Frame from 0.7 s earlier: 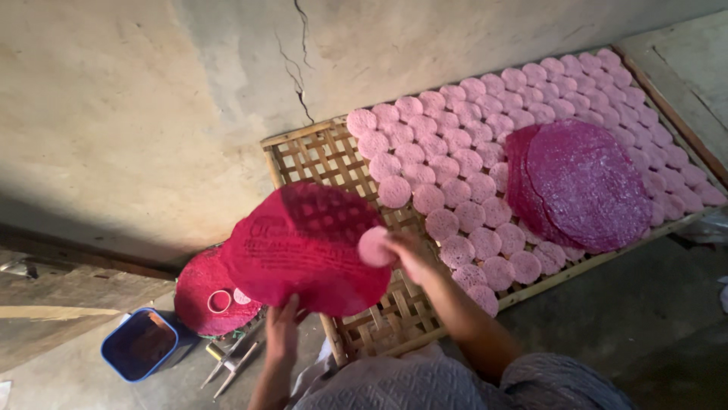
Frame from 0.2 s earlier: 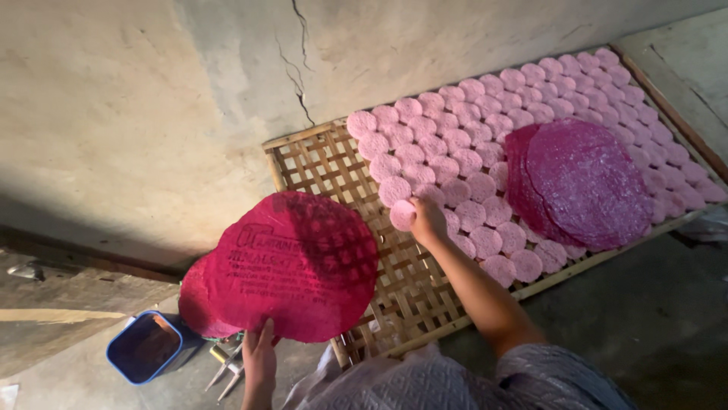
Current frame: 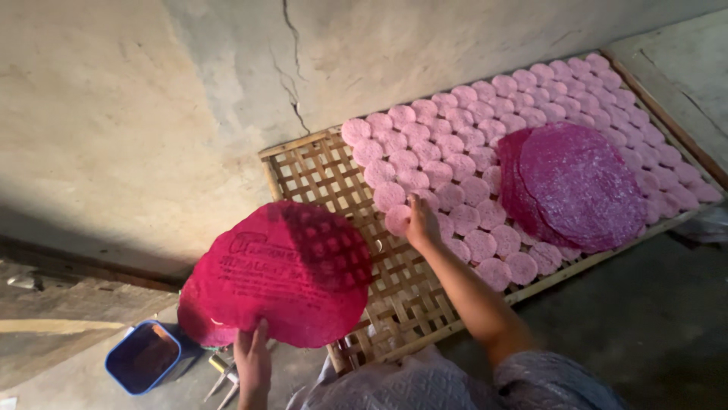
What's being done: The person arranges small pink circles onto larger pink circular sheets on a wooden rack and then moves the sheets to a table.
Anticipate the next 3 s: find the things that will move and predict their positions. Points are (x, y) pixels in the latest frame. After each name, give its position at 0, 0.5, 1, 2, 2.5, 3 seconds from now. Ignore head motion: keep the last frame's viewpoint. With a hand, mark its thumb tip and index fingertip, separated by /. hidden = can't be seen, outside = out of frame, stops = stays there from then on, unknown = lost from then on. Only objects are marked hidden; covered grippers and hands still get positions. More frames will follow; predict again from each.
small pink dough circle: (399, 221) (362, 227) (325, 232) (325, 232) hidden hidden
red-pink printed round sheet: (284, 274) (355, 187) (530, 202) (502, 222) (594, 164) outside
stack of magenta round sheets: (573, 187) (573, 187) (573, 187) (528, 212) (649, 160) outside
left hand: (262, 323)/(259, 314) (398, 228)/(395, 205) (587, 250)/(581, 223) (480, 168)/(452, 160) (621, 141)/(610, 131) outside
right hand: (408, 218)/(411, 194) (458, 258)/(466, 242) (624, 374)/(629, 364) (719, 308)/(716, 306) outside outside

